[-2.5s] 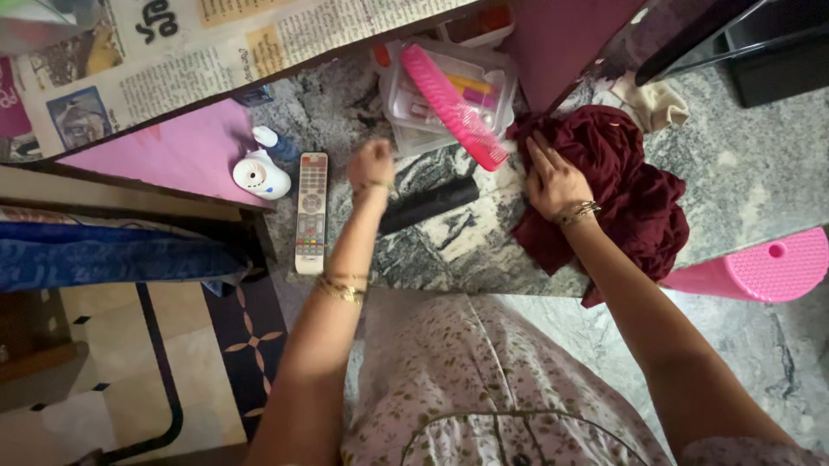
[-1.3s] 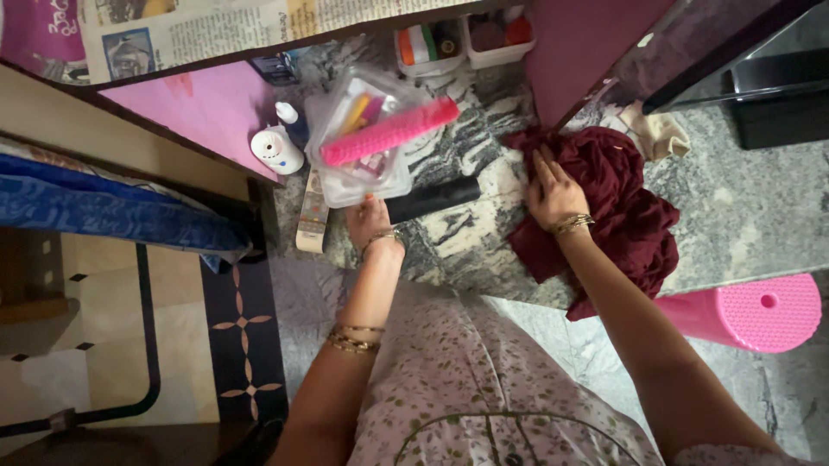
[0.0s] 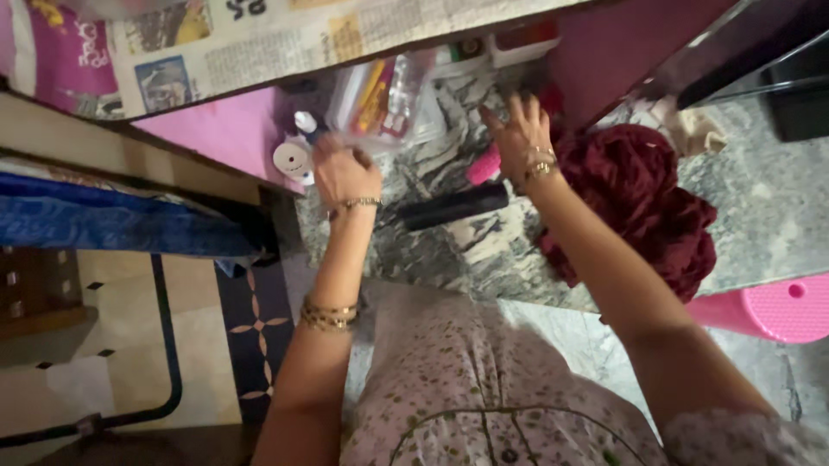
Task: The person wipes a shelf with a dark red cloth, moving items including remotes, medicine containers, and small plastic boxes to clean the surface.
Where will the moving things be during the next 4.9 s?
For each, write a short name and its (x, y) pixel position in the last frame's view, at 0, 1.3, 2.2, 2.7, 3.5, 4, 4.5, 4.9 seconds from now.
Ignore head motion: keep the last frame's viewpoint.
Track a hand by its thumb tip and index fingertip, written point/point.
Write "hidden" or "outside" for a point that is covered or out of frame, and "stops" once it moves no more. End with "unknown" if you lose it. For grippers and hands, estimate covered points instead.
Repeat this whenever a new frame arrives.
dark red cloth: (635, 207) (635, 207) (635, 207) (635, 207) (635, 207) (641, 225) (575, 229) (537, 231)
white remote control: hidden hidden (324, 203) (314, 172) (384, 181) (518, 105) (478, 118) (478, 118)
black remote control: (456, 207) (456, 207) (456, 207) (456, 207) (456, 207) (456, 207) (425, 233) (351, 270)
clear plastic box: (385, 101) (395, 124) (384, 121) (386, 121) (381, 106) (377, 97) stops
pink comb: (492, 160) (429, 118) (406, 111) (385, 112) (385, 95) stops
left hand: (359, 151)/(348, 145) (364, 144)/(352, 137) (372, 243)/(332, 229) (376, 206)/(324, 183) (402, 241)/(374, 192) (483, 141)/(470, 101) (421, 263)/(400, 238) (361, 267)/(344, 260)
right hand: (504, 151)/(492, 115) (433, 119)/(473, 70) (425, 101)/(445, 114) (423, 106)/(418, 107) (464, 140)/(460, 119) (569, 186)/(565, 151) (461, 216)/(434, 183) (393, 183)/(368, 170)

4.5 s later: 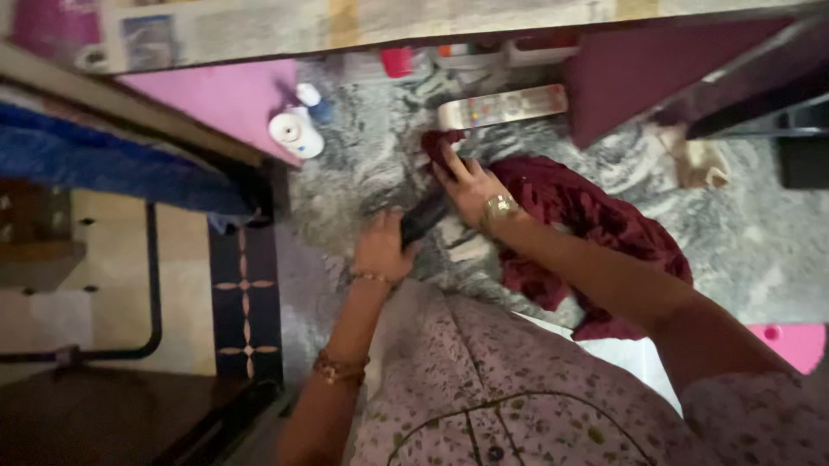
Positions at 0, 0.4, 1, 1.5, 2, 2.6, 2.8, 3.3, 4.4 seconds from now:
dark red cloth: (576, 233) (536, 229) (560, 238) (561, 242) (558, 241) (558, 241) (555, 239) (561, 234) (570, 237)
black remote control: (425, 215) (347, 241) (433, 153) (436, 132) stops
white bottle with blue base: (295, 133) (295, 133) (295, 133) (295, 133) (320, 128) (320, 102) (320, 94) (320, 72) (320, 72)
small blue bottle with white cap: (313, 102) (313, 102) (313, 102) (313, 102) (313, 102) (331, 96) (337, 94) (349, 90) hidden
left hand: (416, 245)/(398, 216) (355, 239)/(339, 231) (430, 174)/(417, 144) (398, 153)/(376, 104) (320, 128)/(320, 83) (323, 71)/(320, 58) (358, 92)/(363, 79) (373, 117)/(374, 108) (341, 32)/(338, 14)
right hand: (464, 202)/(441, 165) (399, 159)/(375, 141) (409, 252)/(399, 234) (399, 248)/(388, 222) (395, 244)/(372, 207) (393, 239)/(371, 207) (389, 239)/(367, 205) (385, 230)/(369, 203) (389, 229)/(373, 199)

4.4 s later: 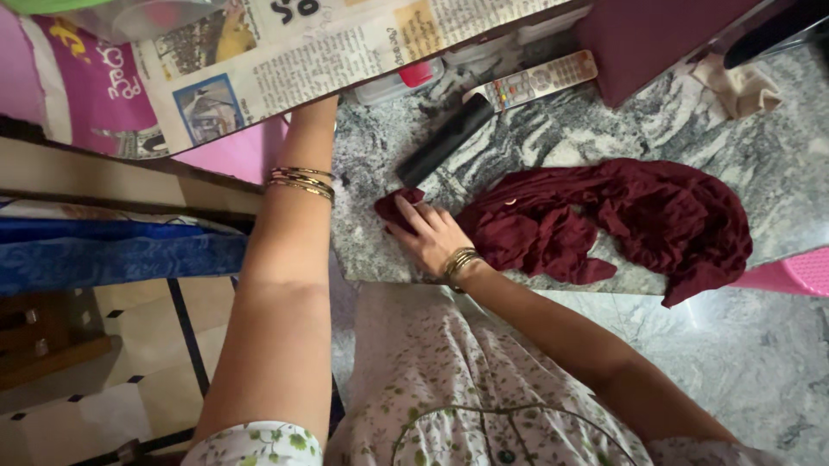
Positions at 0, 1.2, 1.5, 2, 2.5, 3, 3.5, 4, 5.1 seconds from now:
dark red cloth: (602, 217) (609, 209) (731, 184) (695, 196) (709, 205) (720, 216) (685, 203) (696, 179) (565, 212)
black remote control: (446, 140) (446, 140) (446, 140) (446, 131) (464, 112) (567, 109) (551, 103) stops
left hand: (326, 65)/(320, 49) (374, 252)/(383, 240) (454, 243)/(467, 232) (456, 181)/(438, 147) (448, 143)/(439, 115) (543, 120)/(552, 95) (494, 217)/(504, 209) (683, 258)/(653, 194) (439, 252)/(426, 205)
right hand: (414, 248)/(392, 222) (466, 204)/(456, 182) (627, 153)/(628, 118) (587, 198)/(564, 162) (595, 201)/(587, 167) (594, 204)/(590, 172) (545, 184)/(542, 171) (721, 143)/(677, 122) (459, 141)/(461, 123)

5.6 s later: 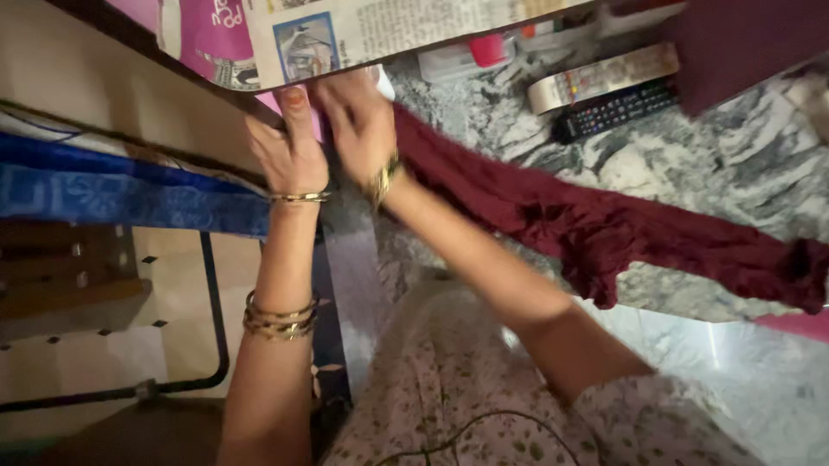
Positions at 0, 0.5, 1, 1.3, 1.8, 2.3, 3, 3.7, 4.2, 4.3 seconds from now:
dark red cloth: (570, 220) (563, 187) (573, 169) (582, 180) (588, 167) (582, 175) (600, 177) (596, 191) (595, 182) (600, 188)
left hand: (294, 94)/(234, 68) (267, 96)/(255, 72) (238, 94)/(247, 69) (245, 88)/(263, 79) (254, 84)/(269, 95) (248, 81)/(265, 69) (245, 81)/(256, 46) (244, 87)/(242, 45) (236, 88)/(238, 48) (235, 88)/(231, 51)
right hand: (329, 97)/(326, 82) (323, 58)/(323, 55) (323, 23)/(324, 8) (329, 28)/(326, 13) (329, 29)/(323, 1) (361, 98)/(337, 60) (332, 24)/(337, 11) outside (314, 14)/(304, 12) (313, 0)/(300, 1)

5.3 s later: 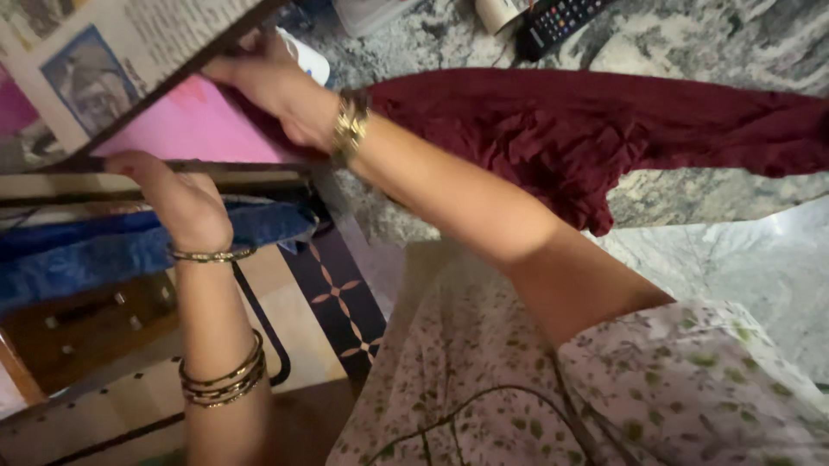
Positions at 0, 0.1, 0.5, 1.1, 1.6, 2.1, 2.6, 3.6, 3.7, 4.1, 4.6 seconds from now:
dark red cloth: (570, 129) (570, 129) (570, 141) (546, 153) (567, 147) (575, 140) (568, 132) (573, 132) (559, 130) (568, 125) (558, 131)
left hand: (124, 163)/(129, 124) (144, 164)/(138, 122) (156, 173)/(148, 128) (43, 213)/(75, 99) (77, 193)/(80, 111) (72, 192)/(79, 109) (97, 185)/(100, 114) (110, 175)/(86, 138) (97, 183)/(93, 118) (115, 176)/(104, 122) (99, 186)/(89, 123)
right hand: (187, 57)/(233, 31) (223, 107)/(268, 85) (222, 117)/(260, 83) (205, 176)/(193, 151) (247, 93)/(226, 72) (234, 87)/(196, 61) (226, 97)/(228, 90) (183, 77)/(195, 69) (197, 114)/(222, 106) (213, 35)/(220, 31) (199, 58)/(200, 30)

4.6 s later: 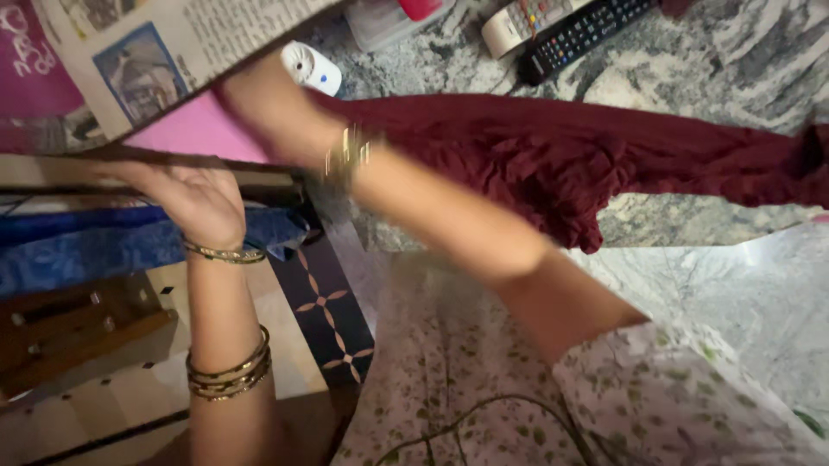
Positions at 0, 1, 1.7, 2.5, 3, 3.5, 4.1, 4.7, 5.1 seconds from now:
dark red cloth: (557, 155) (560, 161) (573, 187) outside outside outside outside outside outside
small cream cloth: hidden hidden outside outside (794, 17) (689, 25) (732, 21) (702, 95) (739, 111)
left hand: (108, 176)/(101, 113) (111, 154)/(84, 132) (422, 189)/(386, 154) (746, 179)/(762, 165) (752, 59)/(768, 38) (680, 112)/(697, 94) (685, 80)/(679, 47) (671, 93)/(671, 81) (663, 127)/(653, 107)
right hand: (218, 59)/(220, 31) (370, 165)/(363, 144) (477, 278)/(468, 209) (729, 239)/(760, 176) outside outside outside outside (761, 139)/(783, 108)

